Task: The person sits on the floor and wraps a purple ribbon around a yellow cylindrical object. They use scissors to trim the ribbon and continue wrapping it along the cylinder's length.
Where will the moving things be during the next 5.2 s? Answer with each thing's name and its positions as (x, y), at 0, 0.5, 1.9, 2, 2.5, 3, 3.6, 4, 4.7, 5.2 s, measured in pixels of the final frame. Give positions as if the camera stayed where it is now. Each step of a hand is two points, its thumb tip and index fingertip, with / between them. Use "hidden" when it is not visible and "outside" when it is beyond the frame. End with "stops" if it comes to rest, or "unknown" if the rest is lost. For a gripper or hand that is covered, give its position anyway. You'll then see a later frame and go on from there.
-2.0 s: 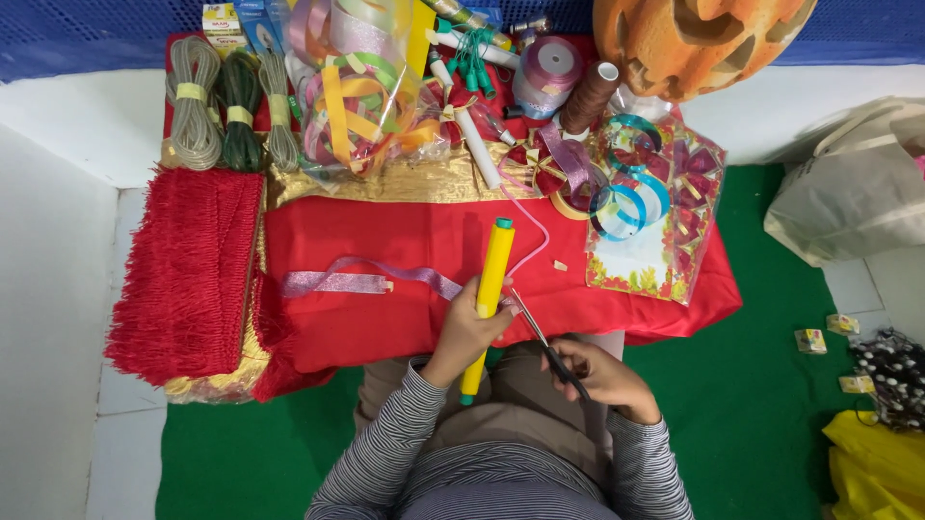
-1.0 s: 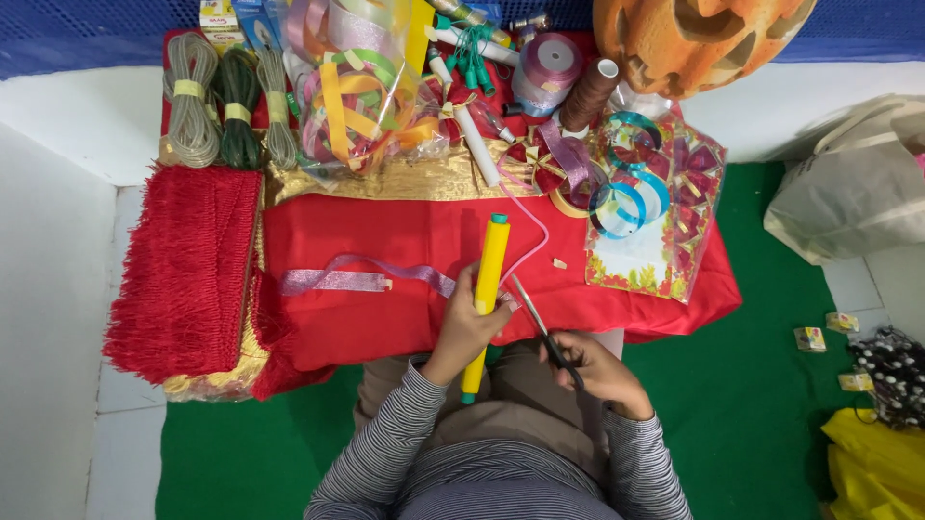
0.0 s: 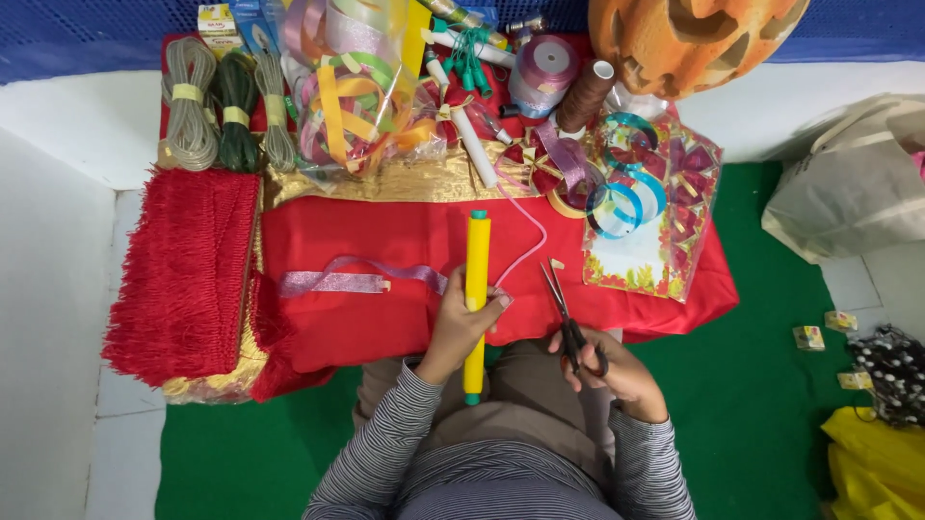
black-handled scissors: (565, 318) (658, 295) (665, 243) (658, 241) (642, 247) stops
right hand: (589, 343)/(556, 348) (626, 325)/(655, 294) (663, 283)/(698, 261) (656, 285)/(690, 259) (656, 281)/(670, 251) (656, 217)/(634, 191) (641, 210)/(663, 169) (670, 206)/(711, 186) (597, 316)/(615, 244) (560, 331)/(591, 315)

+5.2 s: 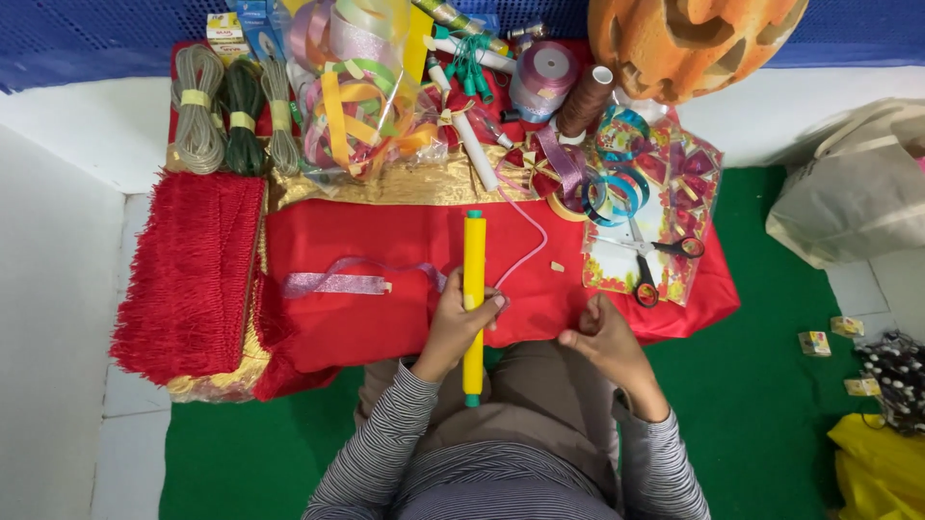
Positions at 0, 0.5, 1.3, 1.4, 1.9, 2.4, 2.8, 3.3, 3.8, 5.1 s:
yellow cylinder with green ends: (474, 306) (472, 304) (471, 307) (472, 307) (475, 308) (479, 310) (491, 318) (493, 325) (499, 332) (484, 357)
long purple ribbon: (371, 264) (372, 263) (377, 269) (407, 287) (565, 310) (713, 382) (611, 368) (534, 333) (542, 335) (524, 346)
left hand: (500, 301)/(479, 267) (499, 299)/(478, 266) (495, 297)/(483, 268) (484, 289)/(483, 270) (466, 284)/(484, 272) (476, 287)/(495, 285) (492, 299)/(495, 280) (506, 313)/(507, 285) (509, 327)/(516, 296) (508, 316)/(522, 335)
right hand: (559, 335)/(590, 319) (573, 305)/(571, 327) (533, 304)/(534, 302) (560, 303)/(560, 300) (724, 330)/(724, 338) outside (793, 368)/(791, 366) (554, 281)/(563, 250) (535, 293)/(554, 255) (512, 328)/(522, 302)

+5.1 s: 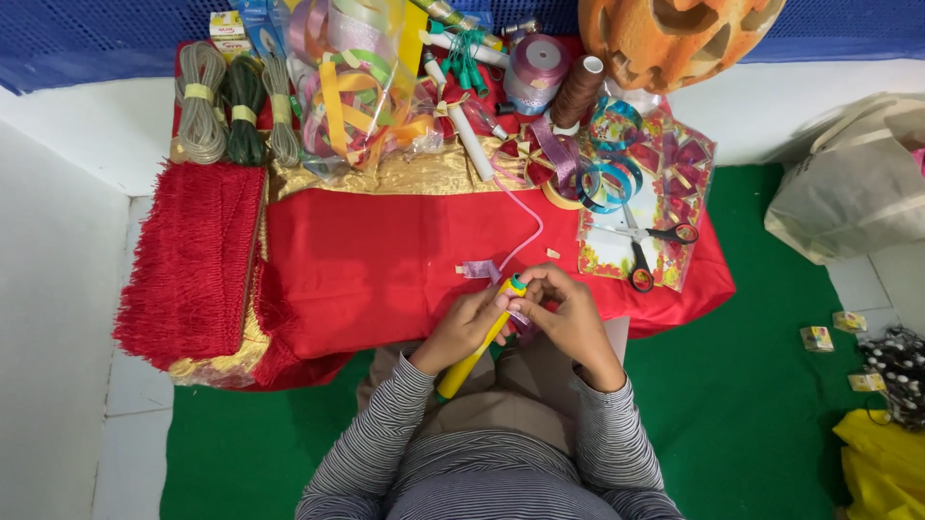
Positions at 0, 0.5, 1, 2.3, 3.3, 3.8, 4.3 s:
left hand: (505, 293)/(518, 313) (500, 289)/(514, 314) (491, 284)/(505, 317) (497, 282)/(517, 299) (488, 284)/(512, 297) stops
right hand: (509, 307)/(518, 281) (509, 309)/(521, 272) (517, 304)/(520, 264) (511, 279)/(513, 272) stops

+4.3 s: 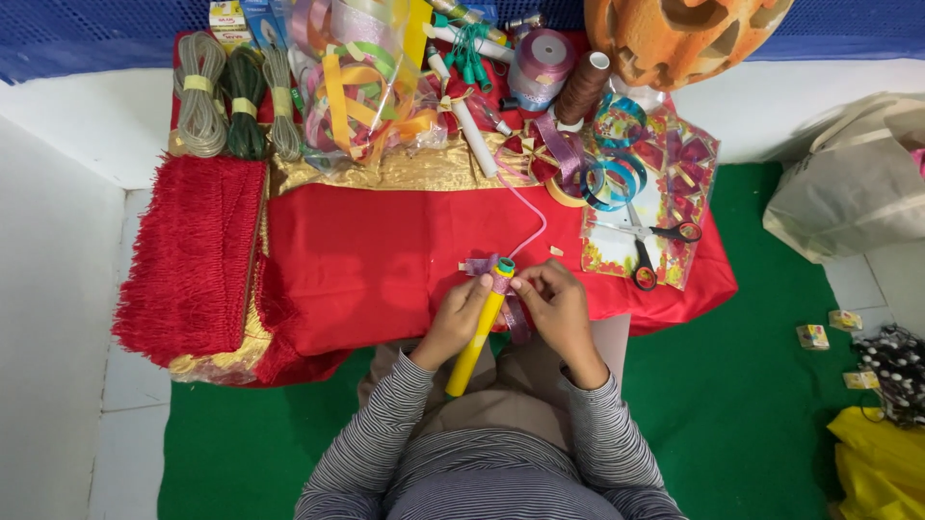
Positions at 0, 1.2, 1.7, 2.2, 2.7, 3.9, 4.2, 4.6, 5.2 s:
yellow cylinder with green ends: (481, 326) (489, 333) (488, 351) (490, 351) (516, 351) (508, 335) (507, 333) (490, 344) (490, 340)
long purple ribbon: (515, 318) (493, 269) (493, 287) (491, 283) (494, 293) (494, 284) (493, 284) (491, 276) (490, 274)
curled shiny blue ribbon: (614, 181) (614, 181) (614, 181) (614, 181) (614, 181) (634, 147) (633, 157) stops
beige tape roll: (572, 183) (572, 183) (572, 183) (572, 183) (572, 183) (584, 160) stops
left hand: (486, 277)/(505, 307) (508, 296)/(512, 264) (508, 338)/(491, 313) (515, 337)/(501, 306) (530, 357)/(517, 335) (519, 341)/(506, 315) (519, 336)/(505, 312) (508, 319)/(495, 304) (507, 312)/(495, 300)
right hand: (510, 282)/(517, 282) (511, 298)/(517, 294) (505, 334)/(507, 318) (514, 330)/(513, 315) (541, 348)/(527, 329) (590, 195)/(595, 171) (624, 175)/(625, 173) (618, 172)/(620, 174) (606, 242)/(598, 244)

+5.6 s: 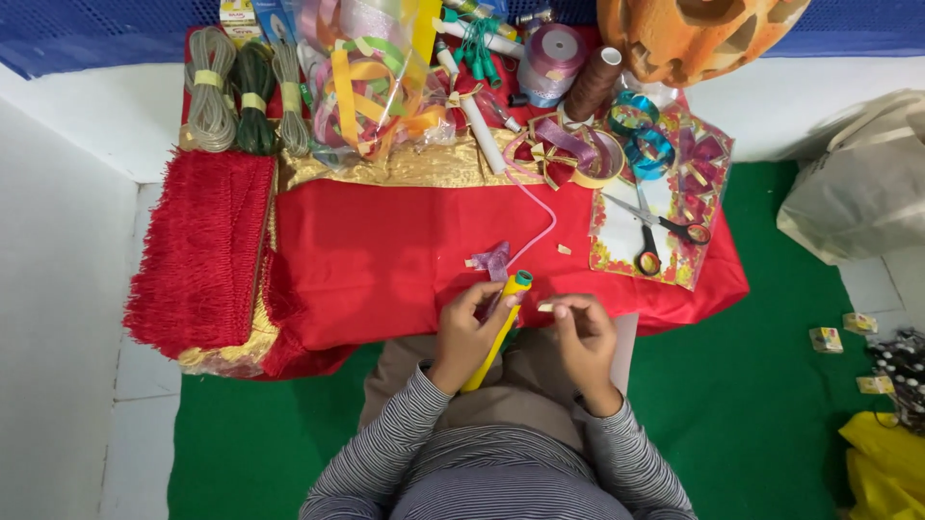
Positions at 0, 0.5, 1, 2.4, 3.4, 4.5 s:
small piece of tape: (546, 308) (535, 304) (536, 299) (520, 297) (518, 297) hidden
right hand: (559, 306)/(554, 305) (544, 300)/(540, 299) (546, 295)/(541, 292) (529, 294)/(535, 288) (528, 291)/(535, 288) (526, 288)/(537, 273)

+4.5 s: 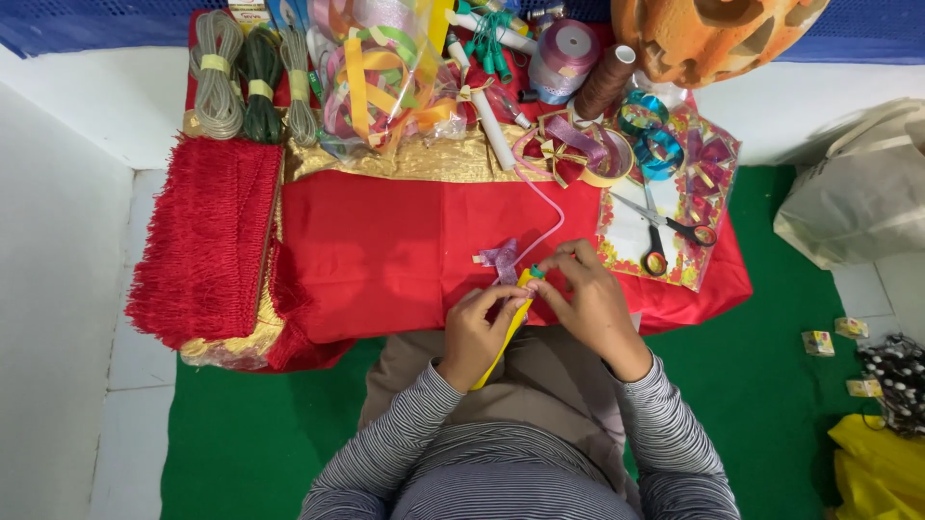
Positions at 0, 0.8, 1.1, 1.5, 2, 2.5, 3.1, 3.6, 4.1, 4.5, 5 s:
yellow cylinder with green ends: (504, 328) (507, 328) (507, 328) (507, 328) (507, 328) (504, 329) (494, 329) (514, 318) (531, 328) (528, 323) (522, 309)
long purple ribbon: (504, 264) (505, 266) (505, 266) (504, 264) (505, 265) (504, 264) (499, 265) (503, 264) (499, 295) (497, 303) (491, 307)
left hand: (520, 298)/(525, 292) (521, 299)/(524, 293) (522, 300)/(525, 292) (524, 299)/(524, 286) (523, 300)/(525, 288) (522, 299)/(524, 287) (507, 291)/(493, 271) (515, 293)/(489, 260) (506, 292)/(501, 261) (505, 295)/(504, 283) (495, 283)/(496, 276)
right hand: (532, 286)/(543, 271) (530, 284)/(543, 273) (536, 275)/(541, 272) (531, 281)/(543, 274) (535, 286)/(544, 274) (542, 276)/(545, 272) (571, 289)/(568, 275) (508, 337)/(512, 325) (536, 346)/(526, 326) (530, 343)/(535, 323) (530, 337)/(540, 320)

